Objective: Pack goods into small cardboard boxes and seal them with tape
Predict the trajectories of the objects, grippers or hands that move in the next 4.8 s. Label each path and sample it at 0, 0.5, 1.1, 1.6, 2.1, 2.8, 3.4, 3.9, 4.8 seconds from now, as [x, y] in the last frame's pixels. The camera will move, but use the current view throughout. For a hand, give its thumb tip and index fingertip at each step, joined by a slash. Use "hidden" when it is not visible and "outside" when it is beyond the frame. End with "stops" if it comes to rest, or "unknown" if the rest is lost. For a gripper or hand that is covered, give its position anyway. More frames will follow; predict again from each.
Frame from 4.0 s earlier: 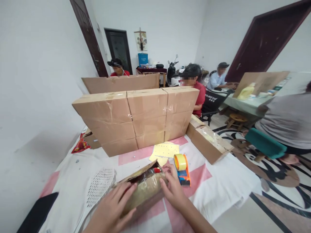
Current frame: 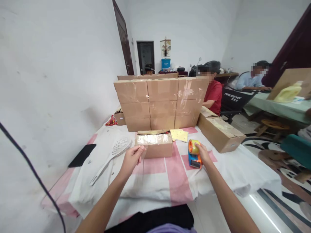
small taped cardboard box: [154, 144] [154, 144] [154, 144] [154, 144] [154, 144] [155, 144] [154, 143] [153, 144] [184, 131]
strip of clear tape: [144, 155] [152, 145] [146, 139] [149, 134] [149, 136] [151, 137] [153, 137] [153, 139] hidden
left hand: [144, 146]/[145, 151] [150, 147]/[152, 151] [144, 150]/[142, 145] [144, 141]/[143, 141] [151, 140]/[147, 137] [149, 140]/[148, 139] [149, 142]/[150, 143] [150, 151]/[148, 143] [173, 124]/[170, 123]
right hand: [194, 141]/[194, 145] [155, 133]/[155, 136] [149, 131]/[151, 135] [150, 128]/[154, 130] [153, 130]/[154, 132] [153, 131]/[155, 133] [153, 133]/[161, 130] [157, 132]/[161, 132] [195, 161]/[222, 140]

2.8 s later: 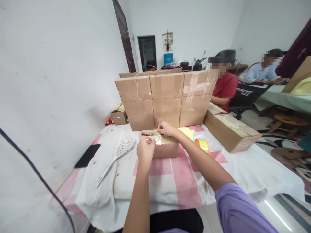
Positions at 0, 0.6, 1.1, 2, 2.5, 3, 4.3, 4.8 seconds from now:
small taped cardboard box: [159, 144] [158, 144] [158, 144] [191, 131] [276, 172] [248, 145] stops
small taped cardboard box: [120, 116] [120, 116] [120, 116] [120, 116] [120, 116] [120, 116] [116, 113] [96, 116]
small taped cardboard box: [233, 131] [233, 131] [233, 131] [233, 131] [228, 128] [217, 121] stops
red snack packet: [109, 122] [109, 122] [109, 122] [109, 122] [109, 122] [109, 122] [106, 114] [124, 120]
left hand: [154, 140]/[152, 140] [153, 143]/[155, 143] [155, 152]/[153, 143] [179, 124]/[175, 122] [268, 149]/[251, 141] [187, 141]/[187, 145] [109, 117]/[108, 120] unknown
right hand: [158, 131]/[159, 133] [158, 133]/[165, 129] [162, 132]/[166, 132] [204, 165]/[237, 141] [285, 195]/outside [254, 158]/[300, 157] [116, 119]/[121, 114] [92, 142]/[102, 128]

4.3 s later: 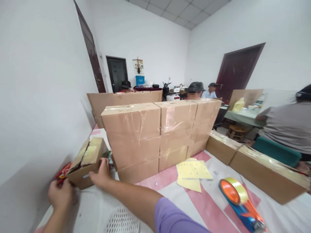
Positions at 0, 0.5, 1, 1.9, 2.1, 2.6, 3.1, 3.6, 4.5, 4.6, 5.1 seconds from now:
small taped cardboard box: [88, 163] outside outside outside outside outside hidden hidden outside outside outside
red snack packet: [63, 172] [116, 183] [199, 200] outside [272, 198] [264, 198] [252, 209] [213, 220] [221, 223] [221, 223] hidden
right hand: [88, 176]/[97, 161] outside outside outside/[260, 202] [297, 210]/[268, 188] [286, 205]/[260, 184] [266, 211]/[248, 195] [226, 226]/[217, 215] [247, 215]/[235, 207] [248, 224]/[234, 211] [226, 201]/[218, 180]

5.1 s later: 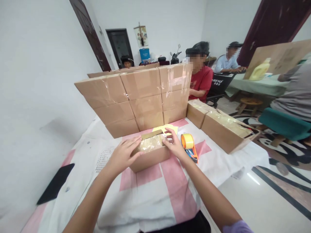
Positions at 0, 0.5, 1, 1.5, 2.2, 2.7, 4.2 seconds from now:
orange and blue tape dispenser: [189, 147] [189, 147] [184, 150] [181, 155] [184, 146] hidden [179, 146]
strip of clear tape: hidden hidden hidden [178, 167] [177, 186] [140, 173] [144, 142]
left hand: [141, 151]/[142, 139] [147, 157]/[149, 143] [146, 155]/[151, 143] [175, 164]/[178, 167] [177, 176]/[173, 186] [137, 164]/[136, 168] [143, 157]/[144, 148]
right hand: [163, 140]/[165, 129] [191, 135]/[198, 129] [180, 148]/[178, 148] [186, 153]/[173, 151] [193, 137]/[185, 142] unknown

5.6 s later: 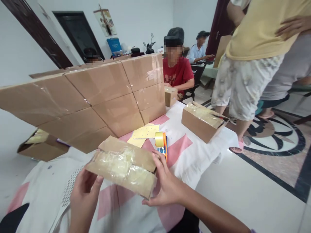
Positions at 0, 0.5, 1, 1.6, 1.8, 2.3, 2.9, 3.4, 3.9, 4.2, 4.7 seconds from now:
small taped cardboard box: [204, 121] [204, 121] [188, 111] hidden hidden hidden hidden hidden hidden hidden hidden
small taped cardboard box: [124, 167] [266, 175] [223, 133] [182, 108] stops
small taped cardboard box: [43, 146] [43, 146] [43, 146] [43, 146] [43, 146] [38, 140] [44, 132] [32, 136] [10, 175] [80, 187] [111, 163]
small green and white carton: hidden hidden hidden hidden hidden hidden hidden [23, 157] outside outside [47, 192]
left hand: [103, 171]/[94, 162] [220, 154]/[216, 140] [204, 145]/[205, 142] [85, 184]/[89, 185] [8, 205]/[22, 201] [30, 150]/[27, 149] unknown
right hand: [146, 207]/[153, 153] [277, 201]/outside [233, 148]/[250, 131] [182, 115]/[193, 100] [154, 117]/[160, 100] [38, 152]/[48, 138] [44, 140]/[47, 128] [30, 139]/[29, 137] [24, 183]/outside [103, 169]/[93, 167] [117, 140]/[118, 134]

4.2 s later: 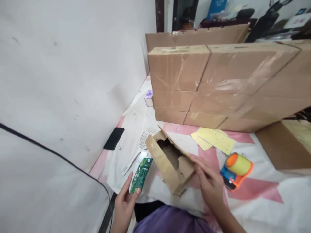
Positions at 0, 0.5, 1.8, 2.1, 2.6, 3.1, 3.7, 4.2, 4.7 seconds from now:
small taped cardboard box: [170, 160] [186, 153] [191, 160] [192, 156] [189, 154] [190, 154] [192, 153] [190, 155] [191, 158]
orange and blue tape dispenser: [236, 170] [236, 170] [236, 170] [236, 170] [236, 170] [236, 170] [236, 170] [234, 171] [236, 191]
small green and white carton: [141, 173] [154, 148] [190, 159] [190, 159] [189, 159] [192, 159] hidden hidden hidden
left hand: [137, 186]/[132, 172] [146, 162]/[144, 146] [183, 148]/[180, 161] unknown
right hand: [196, 166]/[190, 158] [206, 141]/[205, 134] [211, 188]/[203, 177] [209, 181]/[202, 175] [209, 180]/[202, 175] [210, 178]/[200, 172] [206, 162]/[219, 147] [240, 167]/[241, 165] [250, 197]/[234, 187]

